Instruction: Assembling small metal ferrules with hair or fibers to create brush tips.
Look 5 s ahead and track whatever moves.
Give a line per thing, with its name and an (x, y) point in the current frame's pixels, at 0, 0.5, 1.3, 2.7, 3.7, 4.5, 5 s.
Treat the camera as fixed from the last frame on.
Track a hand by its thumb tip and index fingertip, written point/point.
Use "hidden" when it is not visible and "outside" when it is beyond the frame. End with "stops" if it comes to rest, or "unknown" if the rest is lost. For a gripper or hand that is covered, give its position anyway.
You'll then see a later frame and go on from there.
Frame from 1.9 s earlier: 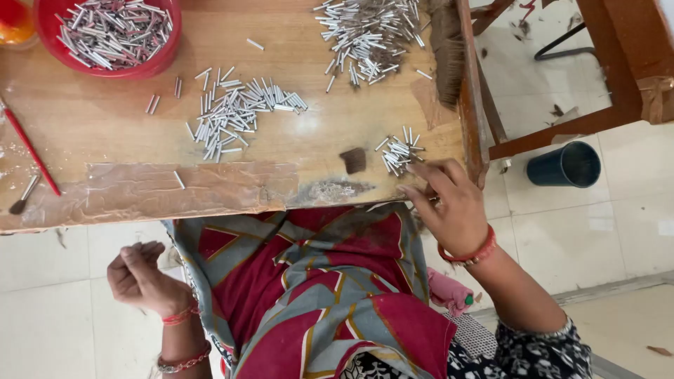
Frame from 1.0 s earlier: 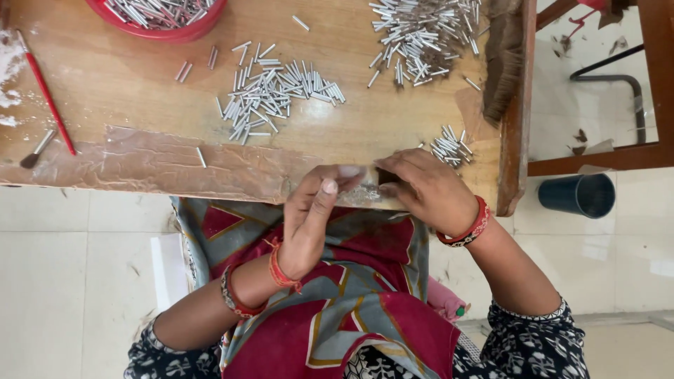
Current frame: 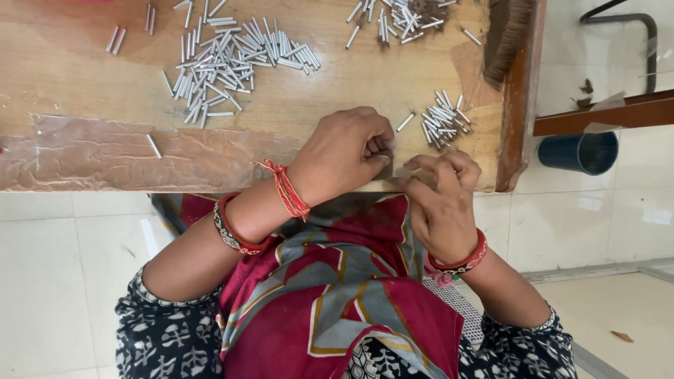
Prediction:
brown hair bundle: (383, 165) (381, 162) (385, 152) (370, 156) stops
small silver ferrule: hidden hidden hidden hidden hidden (392, 227) (382, 214)
small tuft of brown hair: hidden hidden hidden (391, 191) (391, 197) (400, 223) (388, 213)
left hand: (382, 158)/(385, 144) (382, 170)/(387, 138) (380, 161)/(387, 132) (377, 207)/(377, 207) (272, 155)/(266, 137) (378, 217)/(378, 208) (368, 208)/(364, 198)
right hand: (417, 196)/(394, 184) (397, 192)/(391, 183) (396, 193)/(389, 182) (395, 217)/(388, 201) (404, 194)/(394, 187) (403, 227)/(405, 221) (392, 221)/(389, 210)

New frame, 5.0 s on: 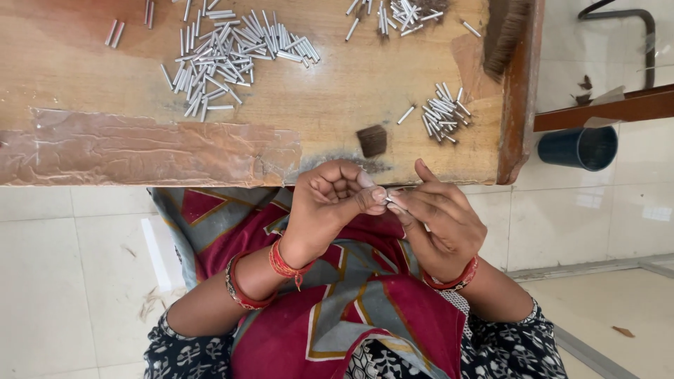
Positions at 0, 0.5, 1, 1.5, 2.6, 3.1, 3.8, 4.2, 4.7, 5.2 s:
brown hair bundle: (372, 141) (372, 141) (372, 141) (372, 141) (376, 146) (378, 159) (381, 148) (373, 142) stops
small silver ferrule: (386, 198) (387, 203) (389, 209) (397, 195) (413, 143) stops
small tuft of brown hair: hidden hidden hidden hidden hidden hidden hidden (375, 177) (380, 191) (394, 185)
left hand: (373, 192)/(368, 183) (374, 201)/(368, 191) (376, 206)/(370, 198) (385, 193)/(380, 186) (374, 144)/(370, 129) (376, 157)/(377, 135) (376, 159)/(378, 128) (360, 161)/(348, 139) (373, 200)/(365, 189) (383, 204)/(383, 206)
right hand: (398, 205)/(395, 193) (390, 219)/(396, 186) (401, 221)/(396, 199) (401, 201)/(399, 187) (423, 182)/(405, 166) (401, 187)/(389, 178) (396, 189)/(389, 181) (394, 188)/(382, 178) (387, 202)/(386, 196) (402, 211)/(391, 194)

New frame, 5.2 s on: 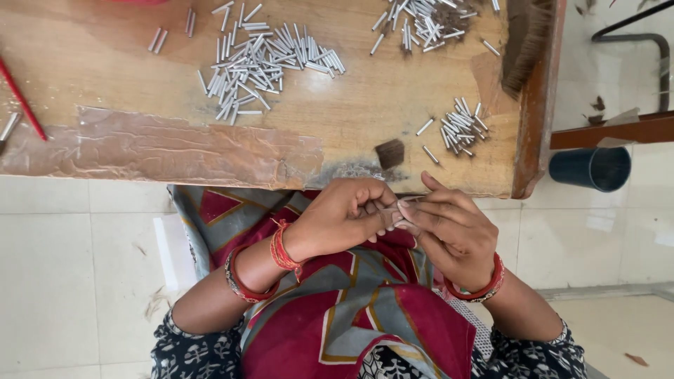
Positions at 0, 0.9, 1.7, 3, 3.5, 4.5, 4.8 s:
brown hair bundle: (390, 154) (390, 154) (390, 154) (390, 154) (390, 154) (395, 170) (394, 169)
small silver ferrule: hidden hidden (384, 199) (404, 213) (406, 217) hidden hidden
left hand: (397, 216)/(397, 217) (273, 97)/(280, 88) (381, 212)/(395, 199) (389, 209)/(384, 200) (390, 215)/(384, 206) (386, 165)/(393, 155) (387, 171)/(393, 152)
right hand: (414, 223)/(405, 206) (420, 212)/(415, 199) (421, 215)/(415, 206) (413, 219)/(407, 201) (416, 225)/(413, 206) (423, 197)/(407, 189) (406, 192)/(403, 186)

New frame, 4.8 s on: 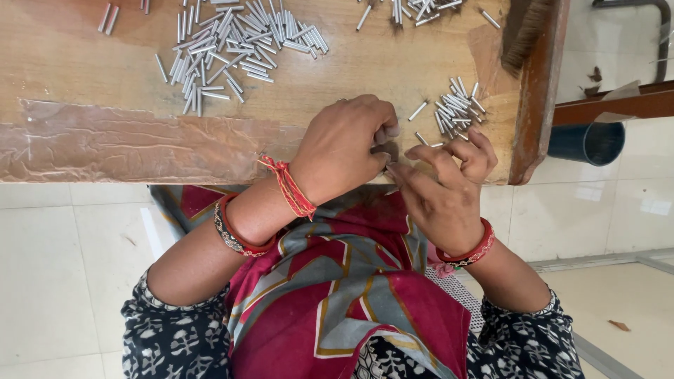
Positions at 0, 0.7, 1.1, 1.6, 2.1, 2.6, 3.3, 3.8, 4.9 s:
brown hair bundle: (386, 152) (378, 129) stops
small tuft of brown hair: hidden (383, 172) (383, 185) (391, 187) (392, 191) (392, 192) (406, 205) (405, 208) (394, 193)
left hand: (379, 155)/(385, 133) (377, 137)/(369, 117) (360, 180)/(350, 167) (384, 202)/(380, 202) (349, 161)/(346, 153) (248, 74)/(249, 64) (383, 195)/(387, 178) (385, 199)/(384, 193) (381, 197)/(376, 185)
right hand: (400, 176)/(396, 170) (400, 185)/(391, 170) (390, 193)/(389, 184) (393, 215)/(394, 186) (412, 202)/(401, 192) (409, 199)/(400, 187) (414, 209)/(414, 201) (403, 211)/(407, 203) (410, 215)/(405, 196)

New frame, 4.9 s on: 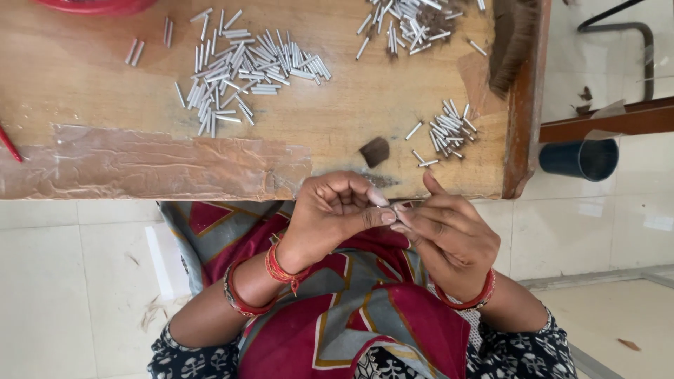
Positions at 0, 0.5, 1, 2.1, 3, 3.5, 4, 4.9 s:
brown hair bundle: (375, 152) (375, 152) (376, 157) (389, 172) (372, 154) stops
small tuft of brown hair: hidden hidden hidden hidden (374, 203) (384, 202) (387, 202) (401, 204)
left hand: (382, 212)/(377, 200) (388, 213)/(380, 206) (382, 158)/(378, 145) (385, 177)/(387, 152) (354, 199)/(345, 189) (375, 213)/(371, 205) (372, 209)/(373, 211) (381, 211)/(378, 199)
right hand: (409, 229)/(404, 211) (410, 228)/(406, 213) (437, 178)/(437, 160) (397, 194)/(395, 191) (383, 210)/(381, 203) (386, 225)/(389, 201) (401, 217)/(391, 208) (406, 216)/(404, 209)

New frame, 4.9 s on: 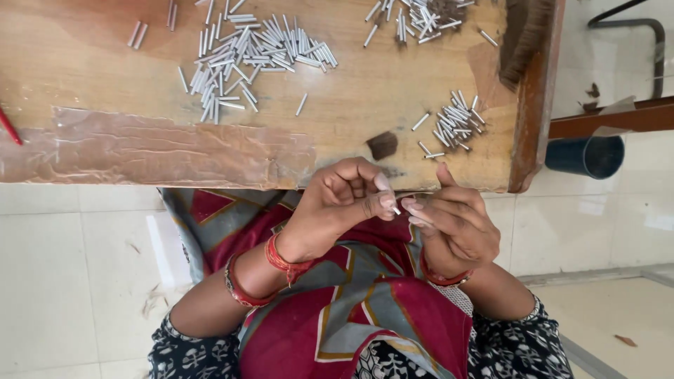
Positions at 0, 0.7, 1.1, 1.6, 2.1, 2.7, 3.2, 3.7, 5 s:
brown hair bundle: (382, 145) (382, 145) (382, 145) (382, 145) (382, 145) (388, 151) (392, 165) (395, 164) (381, 141)
small tuft of brown hair: (411, 197) (401, 212) (403, 196) (400, 200) (399, 210) hidden hidden hidden hidden
left hand: (390, 203)/(388, 192) (384, 203)/(385, 196) (382, 190)/(377, 182) (387, 204)/(379, 192) (386, 213)/(380, 204) (387, 149)/(385, 136) (390, 163)/(391, 145) (389, 169)/(392, 148) (385, 205)/(382, 200)
right hand: (414, 209)/(414, 202) (404, 214)/(406, 204) (412, 205)/(407, 190) (411, 215)/(407, 198) (413, 224)/(406, 206) (429, 186)/(410, 174) (411, 194)/(401, 182) (404, 188)/(401, 181) (402, 213)/(402, 205)

